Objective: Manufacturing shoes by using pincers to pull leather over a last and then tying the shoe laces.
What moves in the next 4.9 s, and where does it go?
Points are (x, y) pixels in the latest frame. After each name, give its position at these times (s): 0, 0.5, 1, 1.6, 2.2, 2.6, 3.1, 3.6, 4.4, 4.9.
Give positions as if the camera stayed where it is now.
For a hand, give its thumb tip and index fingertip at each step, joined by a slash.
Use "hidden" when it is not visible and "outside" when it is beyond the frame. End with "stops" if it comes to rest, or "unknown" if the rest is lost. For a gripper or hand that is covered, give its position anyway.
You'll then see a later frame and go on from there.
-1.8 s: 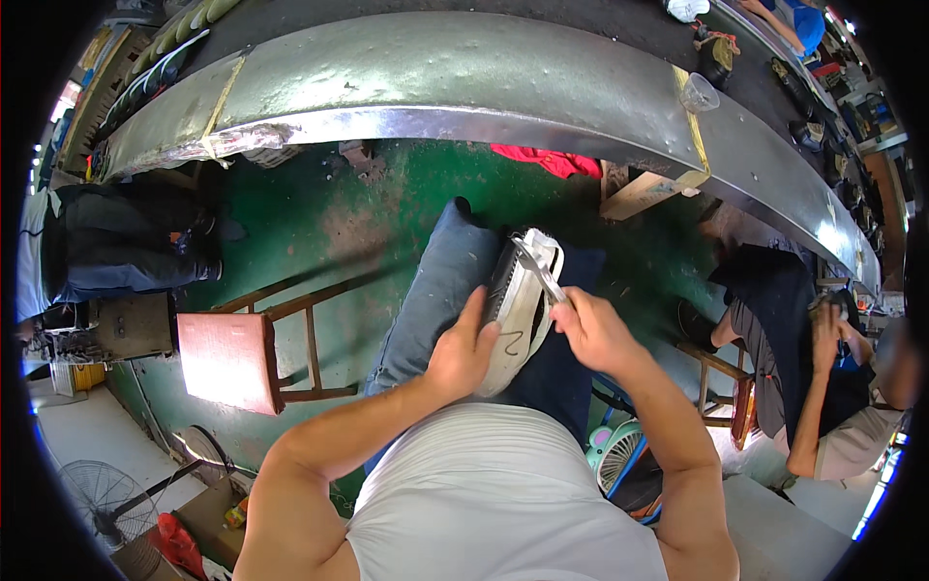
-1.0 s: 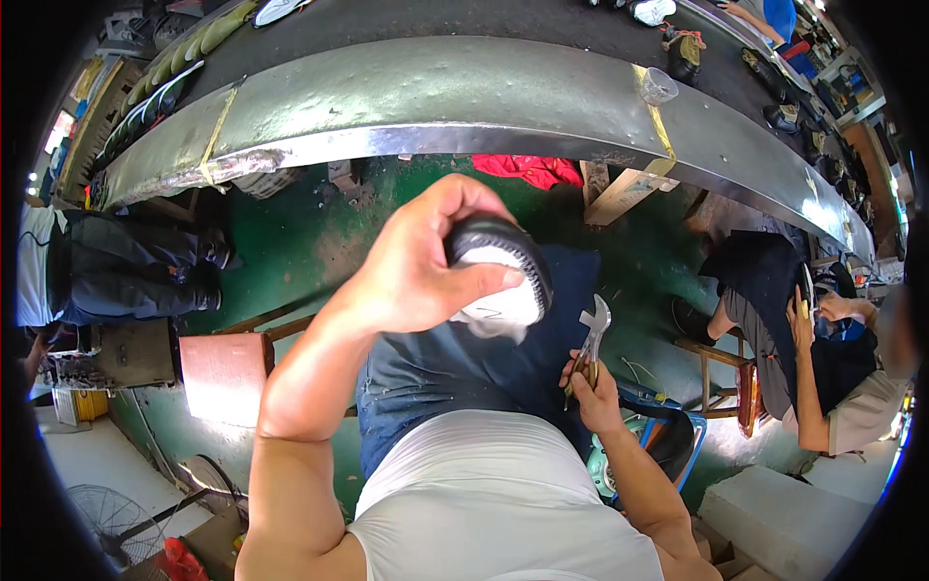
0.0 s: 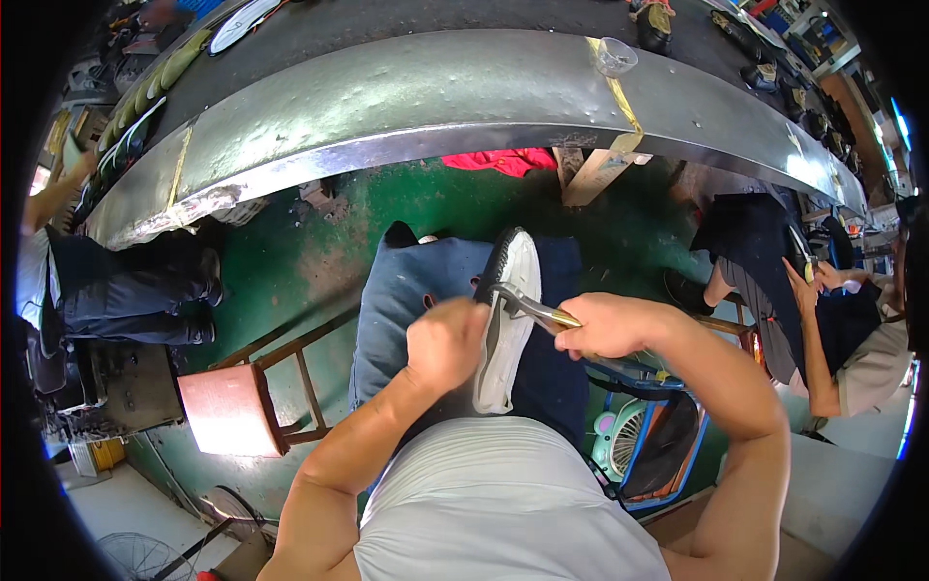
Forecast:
metal lasting pincers with yellow handles: (537, 309) (511, 327) (537, 282) (510, 346) (524, 375) (528, 387) (553, 368) (569, 235) (559, 91) (559, 91)
black leather shoe on last, sole marked 2: (504, 320) (489, 315) (492, 322) (491, 319) (499, 321) (502, 322) (496, 321) (474, 325) (467, 310) (468, 351)
left hand: (478, 314)/(475, 315) (485, 290)/(481, 274) (507, 294)/(485, 284) (511, 296)/(482, 290) (500, 331)/(478, 280) (501, 346)/(470, 283) (489, 376)/(449, 315) (451, 289)/(485, 285) (468, 335)/(465, 310) (497, 328)/(501, 329)
right hand: (558, 344)/(563, 342) (509, 356)/(510, 349) (541, 310)/(550, 316) (539, 363)/(546, 344) (539, 400)/(545, 391) (544, 409)/(549, 401) (564, 397)/(572, 399) (583, 273)/(596, 270) (497, 375)/(510, 339) (449, 278)/(443, 240)

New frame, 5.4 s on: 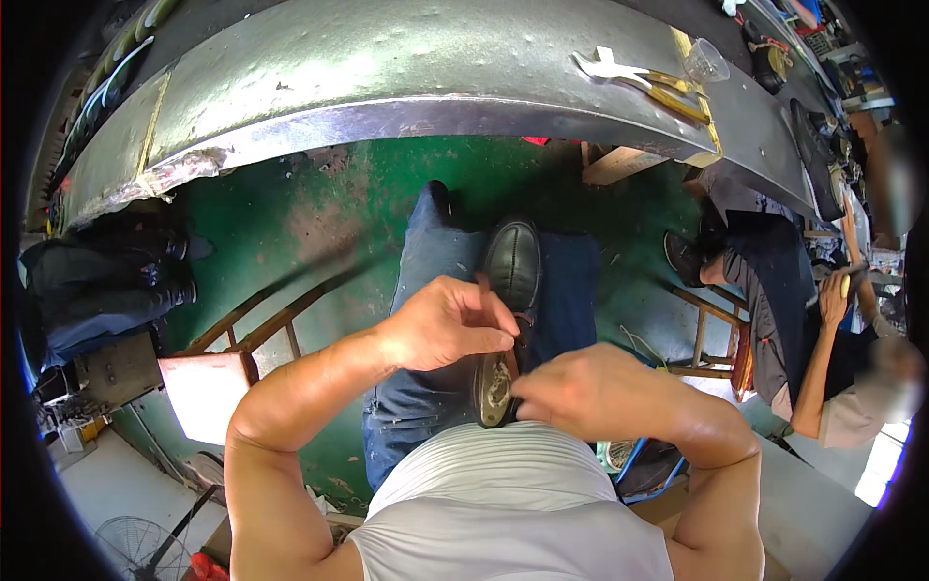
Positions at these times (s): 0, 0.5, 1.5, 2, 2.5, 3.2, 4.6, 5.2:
metal lasting pincers with yellow handles: (642, 81) (642, 81) (642, 81) (642, 81) (642, 81) (642, 81) (642, 81) (618, 228)
black leather shoe on last, sole marked 2: (507, 312) (505, 312) (510, 314) (515, 314) (512, 308) outside outside outside
black leather shoe on last, white sole marked S: outside outside outside outside outside outside outside (349, 1)
left hand: (510, 334)/(519, 333) (480, 304)/(489, 282) (457, 365)/(465, 370) (519, 337)/(527, 330) (521, 400)/(491, 318) outside outside outside
right hand: (527, 407)/(533, 397) (533, 289)/(520, 286) (587, 288)/(591, 294) (518, 346)/(515, 349) (578, 343)/(582, 327) (643, 127)/(663, 85) (631, 119)/(655, 84) (603, 285)/(608, 263)

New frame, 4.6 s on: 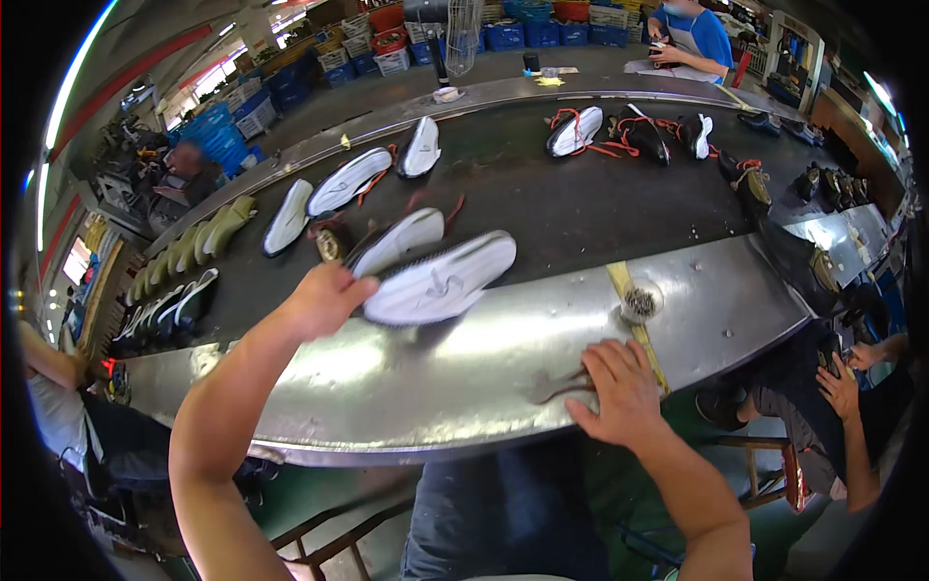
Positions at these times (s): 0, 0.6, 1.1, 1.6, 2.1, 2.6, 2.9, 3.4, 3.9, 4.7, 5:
metal lasting pincers with yellow handles: (575, 383) (581, 489) (571, 575) outside (519, 543) (530, 520) (550, 528) (551, 576) (525, 578) (546, 535) (528, 506)
black leather shoe on white-patterned last, sole marked S: (440, 280) (403, 385) outside outside (481, 571) (507, 556) (507, 551) (516, 553) (515, 543) stops
black leather shoe on last, white sole marked S: (395, 244) (342, 342) stops
left hand: (371, 286)/(347, 303) (456, 330)/(417, 278) (458, 554)/(430, 485) (479, 565)/(468, 522) (480, 529)/(480, 500) (506, 511)/(505, 484) (494, 549)/(488, 514) (514, 580)/(487, 534) (482, 532)/(493, 518) (513, 546)/(504, 515) (523, 547)/(516, 515)
right hand: (574, 400)/(590, 357) (586, 521)/(589, 503) outside/(560, 579) outside (532, 553)/(538, 541) (546, 536)/(555, 533) (538, 554)/(558, 532) outside/(570, 559) outside/(552, 579) (567, 547)/(578, 540) (543, 511)/(563, 504)

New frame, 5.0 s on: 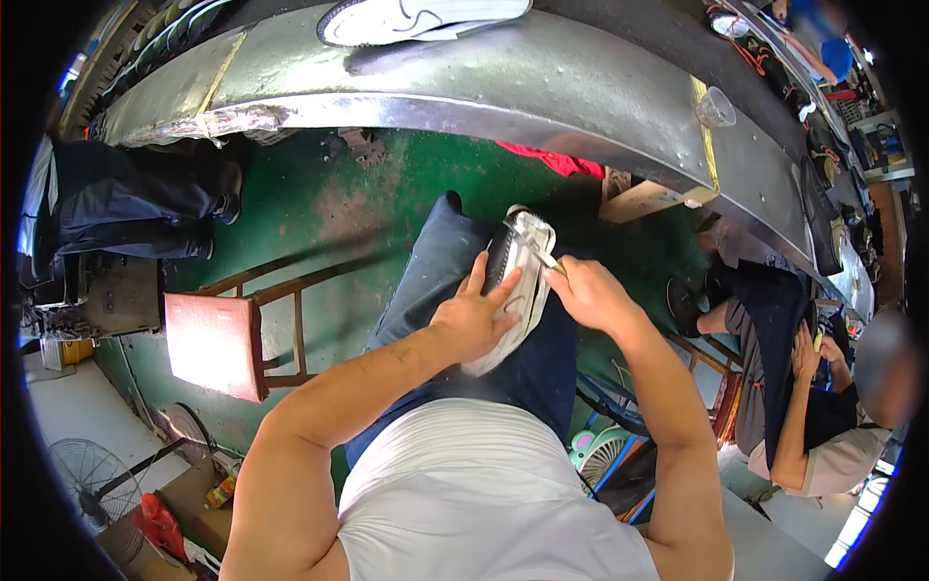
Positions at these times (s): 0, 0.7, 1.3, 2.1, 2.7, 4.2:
metal lasting pincers with yellow handles: (541, 256) (573, 345) (548, 337) (523, 324) (541, 334) (505, 346)
black leather shoe on white-patterned last, sole marked S: (511, 290) (516, 274) (509, 311) (507, 305) (515, 307) (500, 306)
left hand: (512, 312)/(515, 271) (465, 326)/(475, 259) (502, 306)/(498, 286) (504, 279)/(504, 259) (510, 293)/(526, 268) (507, 287)/(498, 275)
right hand: (546, 275)/(564, 280) (557, 377)/(556, 365) (561, 380)/(561, 353) (521, 354)/(527, 344) (548, 362)/(526, 361) (518, 370)/(522, 360)

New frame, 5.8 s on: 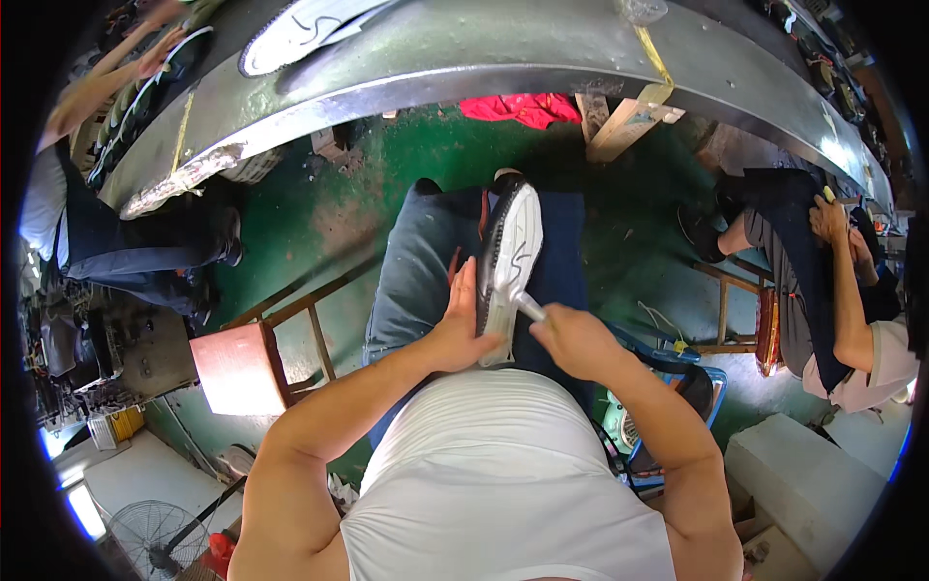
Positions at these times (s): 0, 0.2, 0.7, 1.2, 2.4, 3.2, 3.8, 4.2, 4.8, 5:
metal lasting pincers with yellow handles: (528, 305) (556, 276) (564, 46) (590, 59) stops
black leather shoe on white-patterned last, sole marked S: (508, 273) (490, 280) (464, 268) (454, 244) (443, 229) (436, 228) (451, 237) (455, 239) (466, 255) (463, 255)
black leather shoe on last, white sole marked S: (312, 29) (312, 29) (312, 29) (312, 29) (312, 29) (312, 29) (312, 29) (312, 29) (312, 29) (333, 20)
left hand: (493, 329)/(461, 261) (497, 253)/(476, 236) (438, 241)/(453, 235) (481, 297)/(481, 278) (451, 251)/(461, 235) (417, 273)/(423, 238) (438, 280)/(456, 281) (456, 271)/(467, 265) (337, 156)/(296, 116) (311, 50)/(253, 36)
right hand: (541, 335)/(550, 332) (563, 311)/(571, 316) (564, 89)/(573, 64) (504, 283)/(501, 292) (480, 254)/(467, 258) (498, 224)/(488, 221) (482, 243)/(482, 242) (459, 274)/(463, 280) (452, 350)/(500, 265) (462, 332)/(502, 252)

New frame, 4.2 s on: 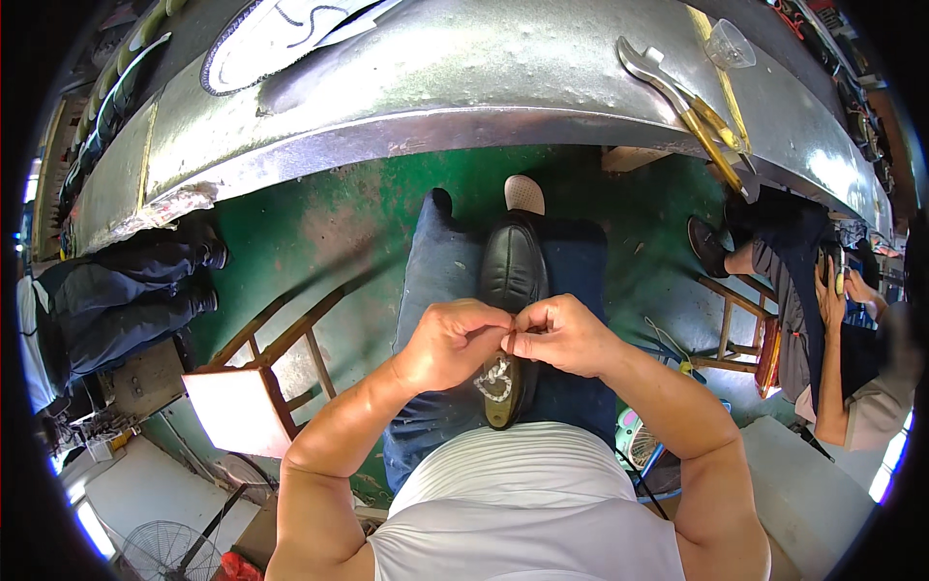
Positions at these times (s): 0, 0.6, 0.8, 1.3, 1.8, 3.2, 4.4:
metal lasting pincers with yellow handles: (685, 105) (685, 105) (685, 105) (685, 105) (685, 105) (570, 391) (573, 309)
black leather shoe on white-patterned last, sole marked S: (509, 317) (510, 319) (511, 322) (657, 25) outside outside outside
black leather shoe on last, white sole marked S: (298, 36) (298, 36) outside (316, 3) (469, 332) (507, 361) (516, 325)
left hand: (498, 336)/(510, 330) (353, 207)/(291, 152) (307, 41)/(226, 23) (292, 41)/(269, 49) (417, 432)/(387, 345) (503, 333)/(491, 245) (525, 252)/(530, 221)
right hand: (504, 343)/(505, 347) (486, 409)/(539, 318) (498, 391)/(540, 301) (739, 39)/(670, 5) outside (581, 423)/(553, 404) (588, 335)/(596, 316)

